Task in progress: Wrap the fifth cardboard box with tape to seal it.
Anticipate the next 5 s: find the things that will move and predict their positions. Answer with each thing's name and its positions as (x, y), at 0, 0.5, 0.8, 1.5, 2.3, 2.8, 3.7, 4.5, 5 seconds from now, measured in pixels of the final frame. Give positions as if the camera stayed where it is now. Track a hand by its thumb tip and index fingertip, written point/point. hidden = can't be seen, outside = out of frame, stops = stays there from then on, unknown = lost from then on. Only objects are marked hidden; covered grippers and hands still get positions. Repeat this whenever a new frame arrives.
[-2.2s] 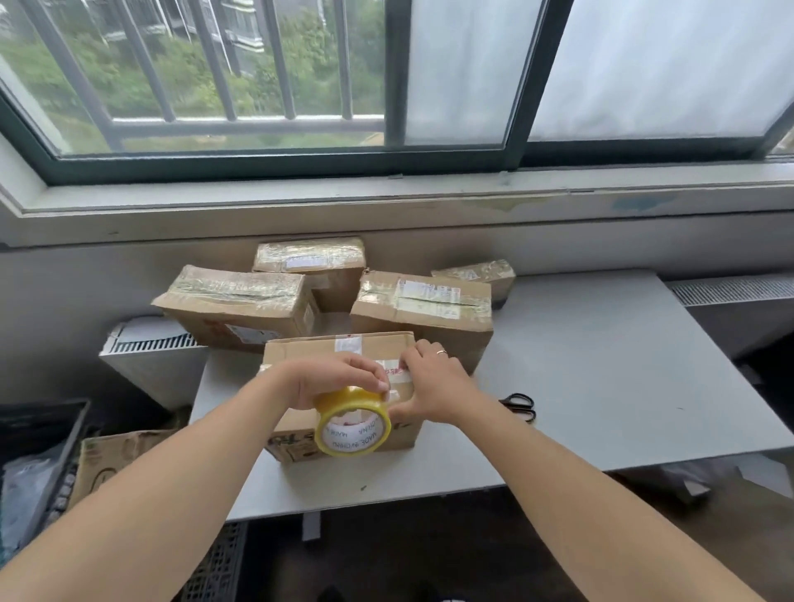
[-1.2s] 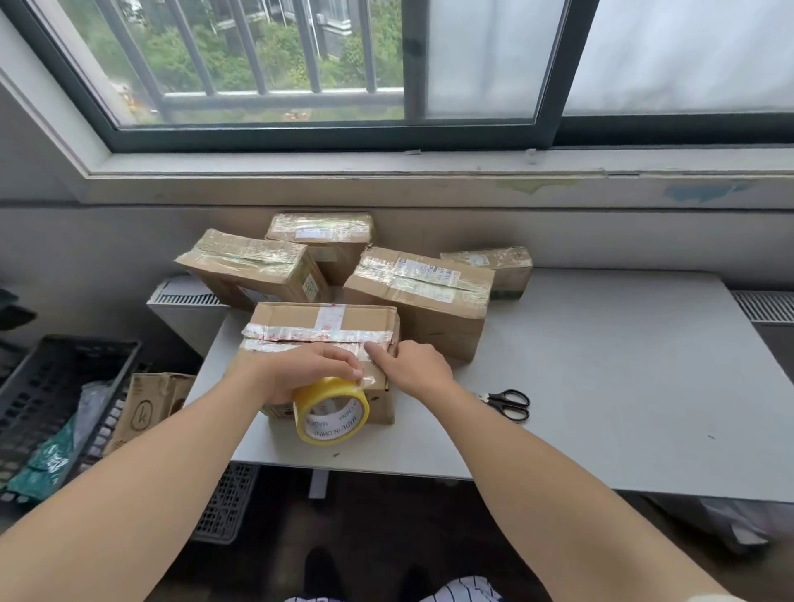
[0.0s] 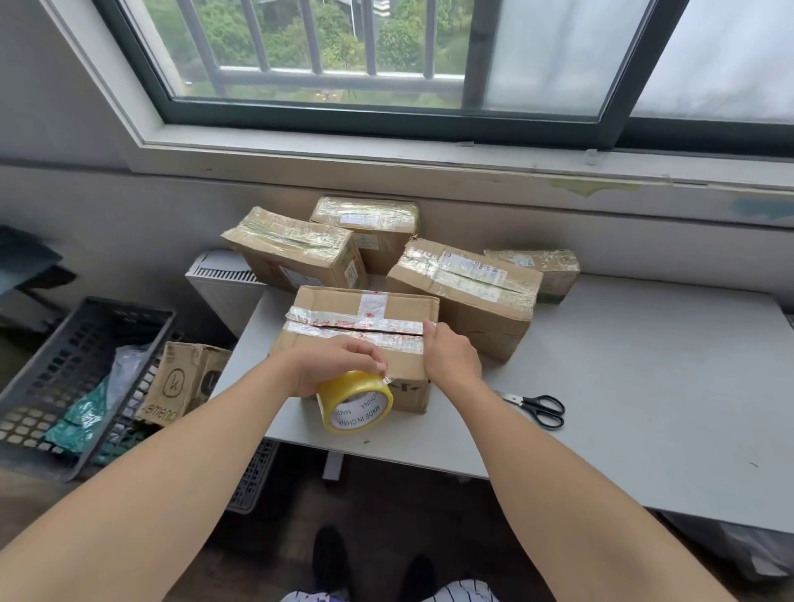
yellow packing tape roll: (355, 401) (321, 371) (297, 325) (297, 320) (357, 309) (374, 321) (372, 348) (391, 340) (366, 300)
cardboard box with red-and-white printed tape: (360, 345) (361, 354) (361, 354) (361, 354) (361, 354) (361, 354) (356, 377) (407, 396) (424, 363)
left hand: (387, 371)/(386, 375) (332, 342)/(350, 345) (311, 290)/(323, 294) (314, 294)/(329, 286) (385, 281)/(394, 260) (386, 273)/(409, 272) (366, 335)/(360, 294) (384, 345)/(379, 312) (375, 312)/(357, 311)
right hand: (430, 318)/(433, 336) (362, 286)/(367, 324) (317, 265)/(327, 286) (310, 265)/(320, 273) (380, 162)/(388, 167) (412, 162)/(419, 160) (432, 218)/(427, 215) (435, 218)/(435, 219) (415, 192)/(415, 190)

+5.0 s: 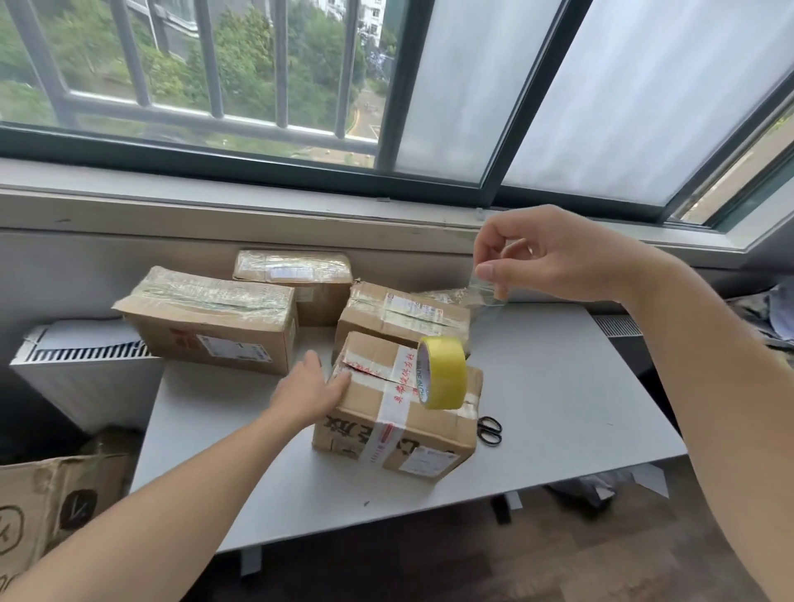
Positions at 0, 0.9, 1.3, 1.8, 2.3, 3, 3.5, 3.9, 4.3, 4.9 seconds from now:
yellow packing tape roll: (442, 372) (415, 407) (408, 386) (402, 382) (415, 355) (406, 354) (402, 354) (397, 361) (379, 364) (377, 378)
cardboard box with red-and-white printed tape: (397, 410) (414, 412) (412, 410) (412, 410) (412, 410) (412, 410) (412, 410) (412, 410) (412, 410) (384, 412)
left hand: (349, 371)/(322, 372) (383, 459)/(366, 366) (378, 370)/(387, 381) (422, 334)/(412, 344) (478, 346)/(459, 339) (458, 349)/(450, 350) (450, 350)/(448, 354) (447, 354)/(443, 356) (431, 348)/(417, 352) (421, 362)/(407, 361)
right hand: (477, 274)/(482, 274) (446, 282)/(451, 285) (442, 267)/(448, 267) (529, 332)/(535, 337) (501, 369)/(505, 373) (475, 381)/(478, 385) (466, 376)/(470, 384) (482, 381)/(479, 385) (465, 372)/(457, 376) (450, 384)/(456, 377)

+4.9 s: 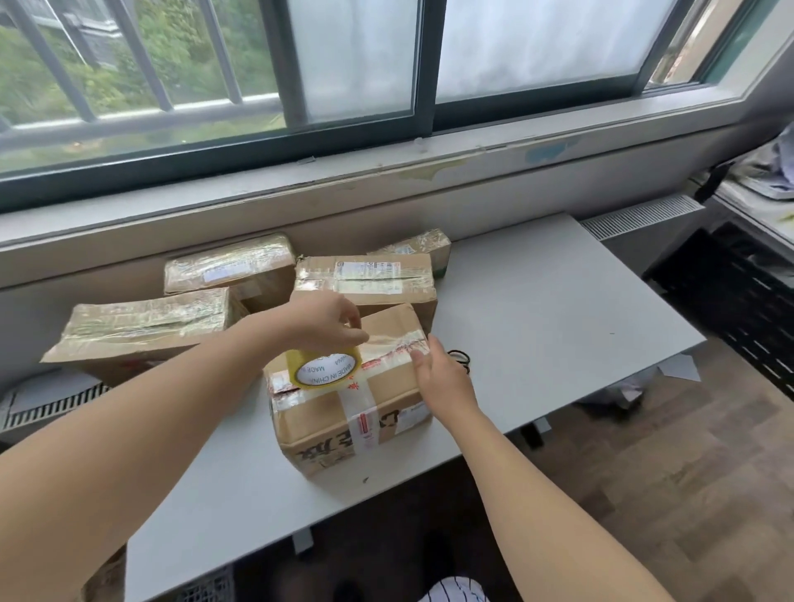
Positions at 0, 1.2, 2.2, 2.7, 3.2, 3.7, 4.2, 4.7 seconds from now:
yellow packing tape roll: (324, 364) (327, 393) (372, 350) (386, 370) (350, 417) (349, 375) (349, 359) (331, 348)
cardboard box with red-and-white printed tape: (352, 392) (340, 415) (361, 429) (376, 433) (330, 422) (330, 414) (314, 407) (304, 375)
left hand: (367, 333)/(356, 336) (350, 349)/(350, 351) (354, 502)/(349, 384) (406, 492)/(354, 390) (391, 434)/(292, 392) (275, 448)/(301, 324) (264, 423)/(320, 312) (282, 402)/(283, 312)
right hand: (413, 346)/(425, 334) (397, 333)/(406, 312) (362, 316)/(384, 354) (388, 331)/(390, 369) (335, 384)/(364, 411) (334, 342)/(337, 358) (330, 323)/(337, 340) (320, 322)/(344, 343)

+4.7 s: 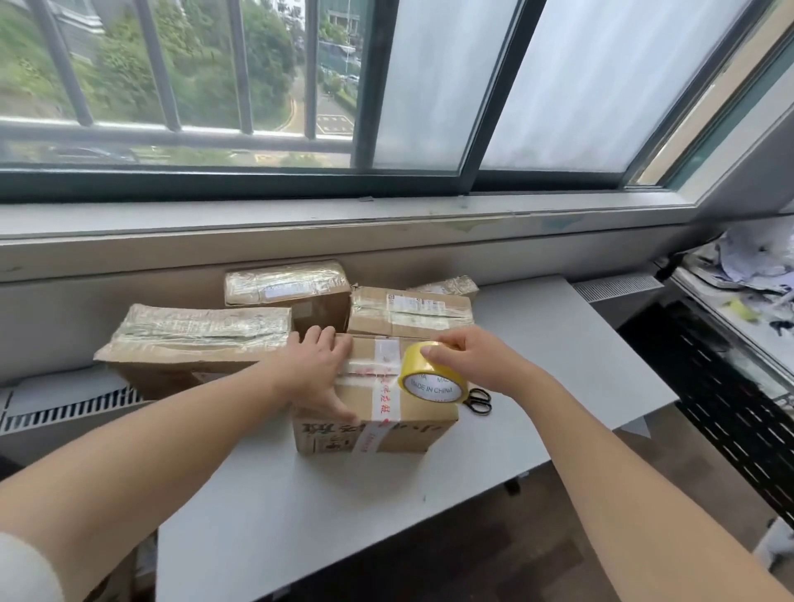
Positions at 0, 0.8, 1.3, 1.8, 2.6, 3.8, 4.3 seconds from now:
yellow packing tape roll: (433, 374) (498, 359) (490, 358) (477, 370) (477, 374) (470, 378) (465, 384)
cardboard box with red-and-white printed tape: (375, 397) (385, 387) (387, 384) (394, 381) (385, 382) (390, 378) (391, 376)
left hand: (359, 422)/(352, 335) (368, 425)/(345, 334) (372, 422)/(345, 333) (381, 410)/(344, 342) (466, 405)/(433, 357) (378, 412)/(382, 326) (384, 416)/(382, 323)
right hand: (423, 349)/(445, 369) (460, 352)/(493, 352) (457, 349)/(482, 352) (447, 358)/(474, 363) (446, 360)/(468, 366) (452, 358)/(468, 373) (441, 359)/(468, 375)

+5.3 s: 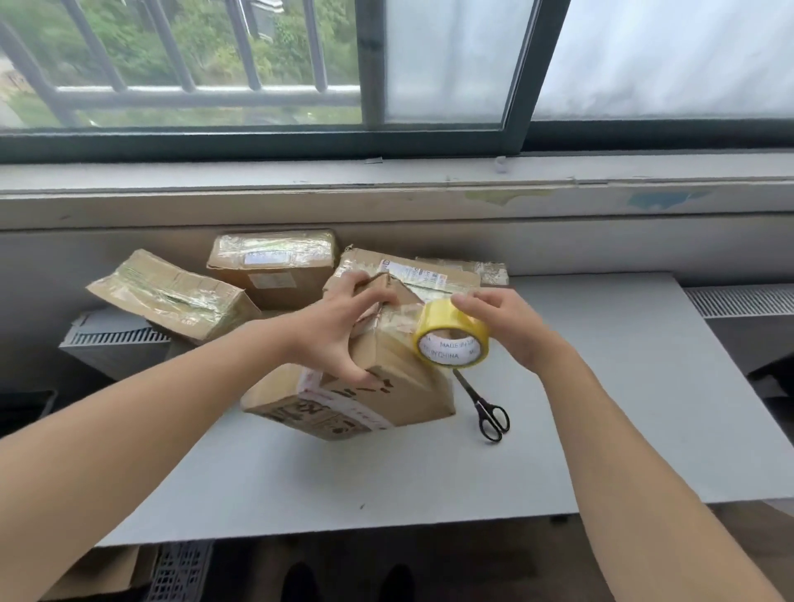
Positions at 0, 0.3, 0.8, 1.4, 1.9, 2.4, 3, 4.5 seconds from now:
yellow packing tape roll: (450, 334) (345, 312) (306, 319) (396, 310) (442, 332) (441, 336) (452, 342) (266, 375)
cardboard box with red-and-white printed tape: (354, 366) (339, 369) (321, 374) (336, 367) (342, 367) (343, 366) (356, 363) (328, 421)
left hand: (377, 385)/(400, 304) (296, 410)/(305, 306) (282, 347)/(290, 310) (295, 341)/(293, 308) (295, 342)/(291, 311) (288, 325)/(295, 305) (410, 309)/(405, 275) (254, 462)/(265, 351)
right hand: (451, 299)/(465, 323) (329, 291)/(340, 299) (280, 297)/(303, 306) (350, 295)/(406, 285) (392, 320)/(442, 310) (392, 317)/(436, 320) (409, 321)/(445, 322) (246, 364)/(272, 365)

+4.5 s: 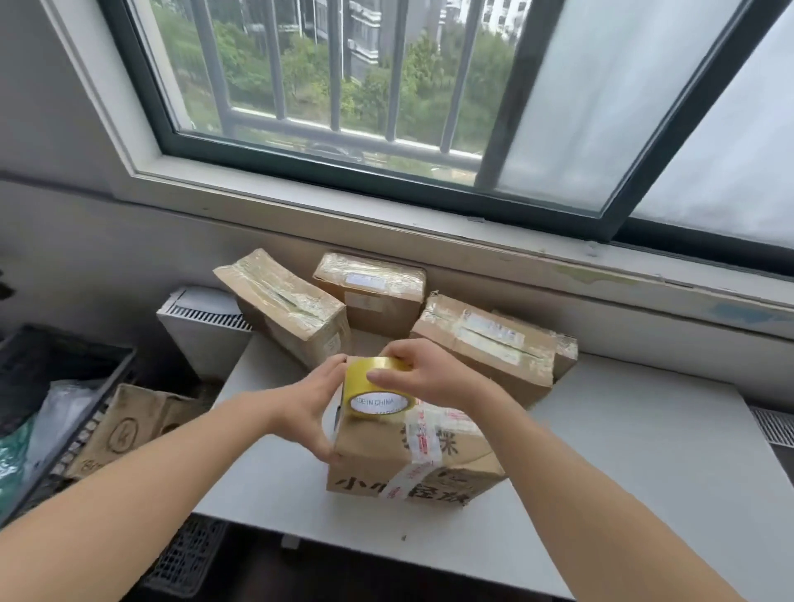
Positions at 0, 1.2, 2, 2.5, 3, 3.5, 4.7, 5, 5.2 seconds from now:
yellow packing tape roll: (378, 389) (525, 440) (524, 441) (527, 448) (436, 363) (382, 355) (533, 408) (537, 411) (530, 418)
cardboard box with red-and-white printed tape: (416, 444) (412, 444) (423, 434) (419, 419) (435, 416) (406, 420) (421, 407) stops
left hand: (342, 464)/(373, 366) (373, 441)/(364, 384) (522, 495)/(494, 389) (482, 499)/(504, 408) (398, 450)/(426, 334) (401, 389)/(375, 334) (395, 388)/(400, 343) (394, 388)/(402, 344) (403, 396)/(407, 341)
right hand: (366, 375)/(383, 380) (491, 418)/(526, 424) (494, 416)/(526, 435) (523, 421)/(548, 451) (426, 345)/(441, 352) (366, 334)/(391, 346) (501, 379)/(524, 396) (506, 381)/(531, 400) (500, 397)/(536, 410)

